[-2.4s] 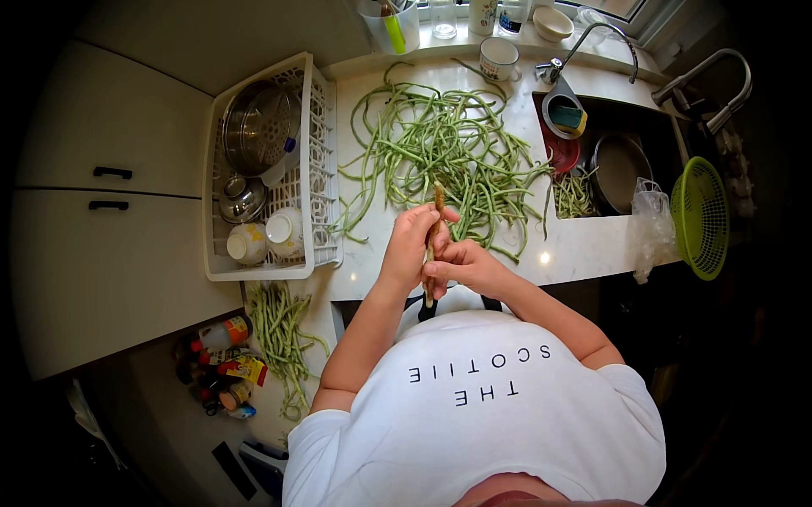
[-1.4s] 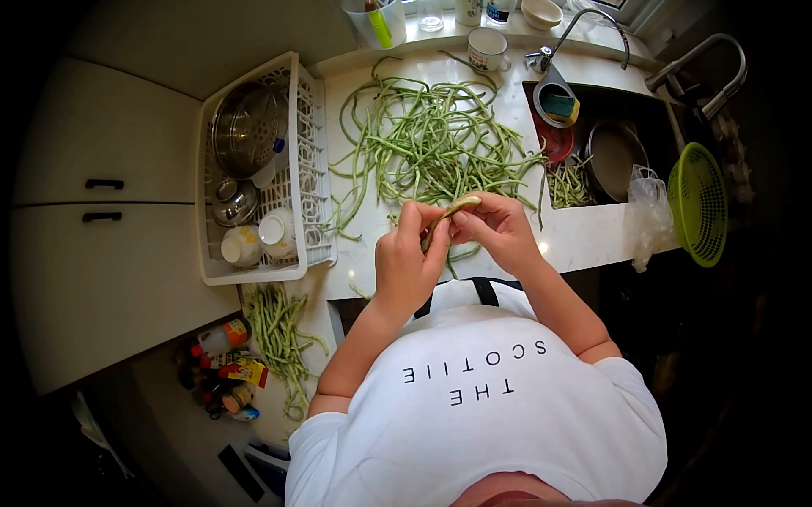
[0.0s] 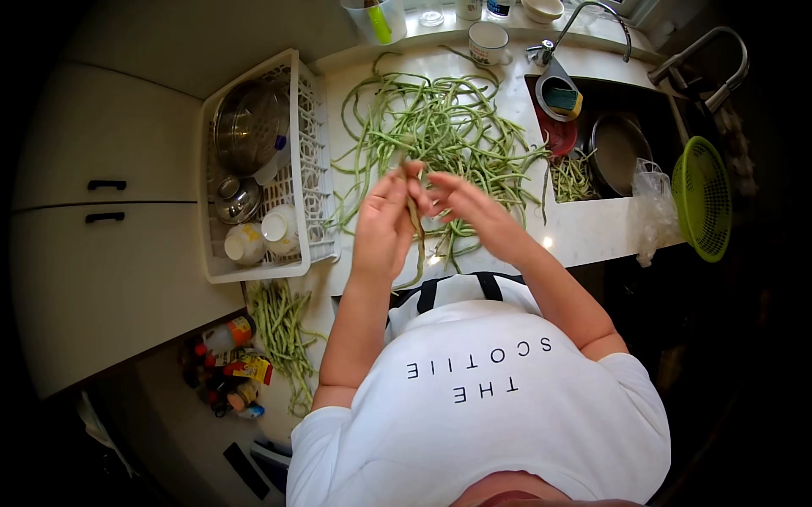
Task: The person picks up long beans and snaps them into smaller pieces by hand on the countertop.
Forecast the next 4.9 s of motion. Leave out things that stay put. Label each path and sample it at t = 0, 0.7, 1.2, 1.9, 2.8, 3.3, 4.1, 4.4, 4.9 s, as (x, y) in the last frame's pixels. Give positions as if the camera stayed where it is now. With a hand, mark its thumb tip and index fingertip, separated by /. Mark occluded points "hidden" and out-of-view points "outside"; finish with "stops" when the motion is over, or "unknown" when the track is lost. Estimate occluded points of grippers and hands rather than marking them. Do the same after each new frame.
brown-spotted long bean: (417, 226) (407, 200) (378, 196) (366, 232) (435, 212) (441, 208) (396, 212) (382, 211) (361, 215)
thin pale long bean: hidden hidden hidden hidden (479, 181) (505, 143) (621, 153) (605, 168) hidden
left hand: (399, 176)/(417, 164) (344, 181)/(353, 163) (285, 192)/(290, 176) (305, 191)/(332, 182) (463, 220)/(459, 205) (460, 210)/(470, 214) (419, 211)/(418, 211) (403, 200)/(411, 204) (375, 199)/(393, 203)
right hand: (454, 193)/(435, 178) (442, 220)/(439, 210) (474, 209)/(468, 199) (473, 186)/(475, 169) (515, 149)/(505, 149) (520, 154)/(503, 149) (649, 152)/(637, 146) (599, 174)/(599, 175) (487, 176)/(476, 161)

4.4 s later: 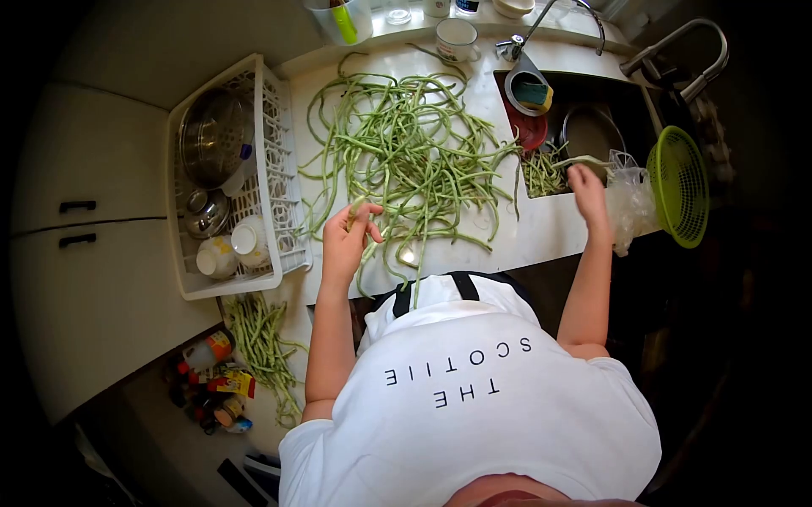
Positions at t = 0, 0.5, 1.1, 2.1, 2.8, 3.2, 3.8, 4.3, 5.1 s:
brown-spotted long bean: (351, 218) (330, 224) (315, 231) (297, 249) (303, 258) (419, 236) (361, 230) (386, 234) (381, 241)
thick green long bean: hidden hidden (406, 147) (326, 231) (392, 91) (453, 215) (392, 221) (416, 225) (389, 251)
left hand: (372, 206)/(380, 210) (342, 207)/(361, 209) (324, 216)/(345, 215) (226, 225)/(235, 201) (278, 205)/(292, 206) (438, 234)/(442, 215) (384, 222)/(376, 215) (406, 228)/(398, 216) (395, 234)/(398, 227)
right hand: (572, 167)/(572, 169) (457, 176)/(445, 161) (423, 149)/(428, 147) (432, 215)/(426, 208) (505, 133)/(484, 132) (477, 139)/(460, 137) (414, 217)/(405, 223) (428, 219)/(423, 214) (466, 172)/(470, 177)

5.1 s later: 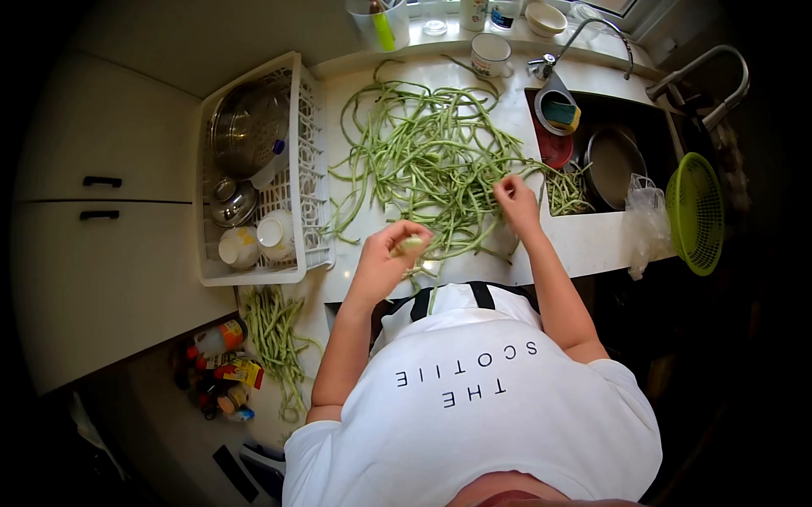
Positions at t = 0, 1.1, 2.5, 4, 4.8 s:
brown-spotted long bean: (409, 246) (324, 228) (381, 217) (362, 214) (409, 222)
thick green long bean: (416, 256) (353, 236) (394, 203) (384, 225) (410, 238)
left hand: (423, 240)/(426, 234) (287, 187)/(305, 177) (404, 198)/(412, 189) (369, 182)/(379, 181) (417, 191)/(421, 184)
right hand: (493, 186)/(496, 191) (451, 280)/(451, 267) (426, 228)/(433, 219) (565, 184)/(567, 173) (430, 242)/(430, 242)

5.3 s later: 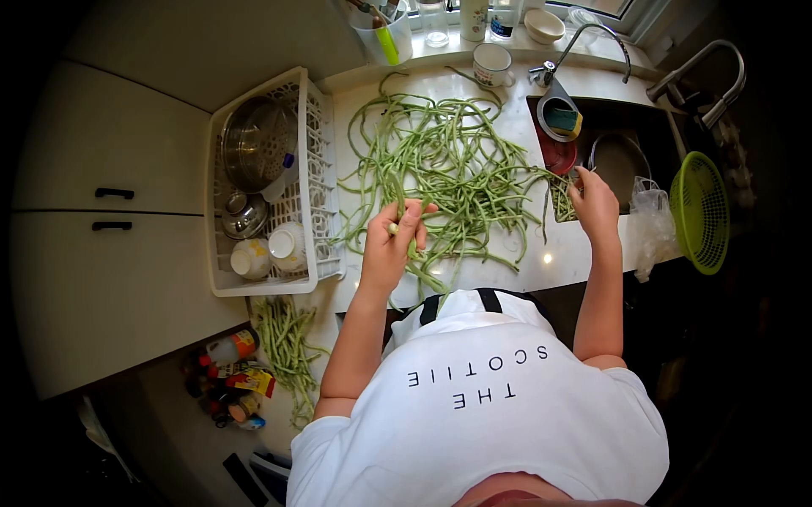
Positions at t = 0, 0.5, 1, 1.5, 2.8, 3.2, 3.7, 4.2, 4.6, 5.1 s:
brown-spotted long bean: (396, 231) (447, 266) (456, 265) (381, 229) (221, 371) hidden hidden hidden hidden hidden
thick green long bean: (411, 251) (458, 246) (466, 247) (399, 215) (213, 375) hidden hidden hidden hidden hidden
green long bean: hidden hidden hidden hidden hidden hidden hidden (361, 207) (422, 207) (409, 196)
left hand: (416, 202)/(433, 208) (459, 258)/(455, 253) (458, 257)/(457, 244) (378, 204)/(385, 204) (219, 375)/(207, 365) (274, 322)/(253, 320) (319, 321)/(312, 315) (382, 227)/(375, 222) (422, 205)/(426, 205) (407, 200)/(419, 198)
right hand: (575, 185)/(576, 170) (473, 251)/(468, 245) (460, 244)/(459, 250) (481, 256)/(476, 260) (473, 186)/(471, 177) (506, 198)/(505, 189) (474, 241)/(470, 219) (485, 256)/(480, 239) (471, 238)/(453, 239) (474, 253)/(472, 252)

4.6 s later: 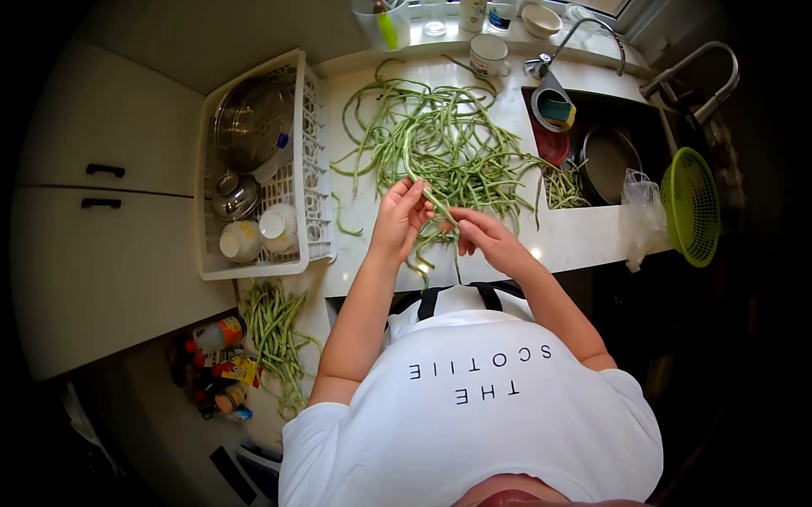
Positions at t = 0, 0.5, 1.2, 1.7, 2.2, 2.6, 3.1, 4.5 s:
green long bean: (419, 184) (407, 172) (385, 166) (450, 206) (401, 220) (401, 216) (397, 196) (397, 235)
slender green long bean: hidden hidden hidden hidden hidden hidden (496, 149) (440, 195)
left hand: (419, 182)/(423, 182) (406, 174)/(418, 173) (371, 168)/(398, 172) (442, 207)/(448, 219) (420, 215)/(424, 215) (416, 211)/(425, 211) (403, 200)/(407, 182) (403, 193)/(420, 216)
right hand: (468, 215)/(449, 217) (470, 231)/(468, 230) (595, 172)/(590, 162) (478, 198)/(469, 187) (505, 173)/(506, 161) (457, 203)/(451, 193) (497, 159)/(493, 155) (478, 198)/(478, 192)

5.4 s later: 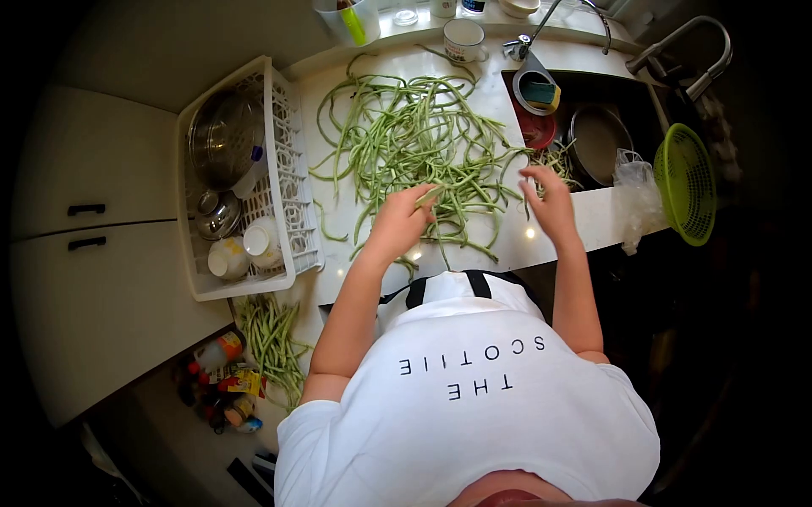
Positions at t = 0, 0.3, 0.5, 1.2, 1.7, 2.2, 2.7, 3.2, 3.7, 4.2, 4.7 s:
green long bean: (421, 205) (408, 223) (393, 227) (384, 222) (409, 245) (396, 215) (365, 202) (413, 260) (426, 233) (391, 214) (386, 233)
mottled green long bean: hidden hidden hidden hidden hidden hidden hidden (481, 160) (478, 139) (455, 182) (419, 182)
tangled pile of long beans: (415, 146) (415, 146) (415, 146) (415, 146) (410, 156) (405, 149) (396, 149) stops
left hand: (436, 195)/(436, 195) (417, 216)/(419, 223) (405, 224)/(408, 222) (396, 213)/(401, 213) (424, 241)/(411, 225) (394, 205)/(386, 198) (369, 205)/(355, 192) (452, 249)/(434, 250) (432, 228)/(430, 237) (404, 196)/(405, 185) (390, 194)/(392, 183)
right hand: (523, 184)/(524, 173) (474, 188)/(469, 174) (471, 171)/(470, 163) (536, 179)/(536, 181) (468, 216)/(455, 187) (454, 186)/(456, 173) (479, 164)/(479, 147) (489, 162)/(484, 155) (492, 147)/(490, 136) (497, 151)/(485, 147) (471, 185)/(452, 168)

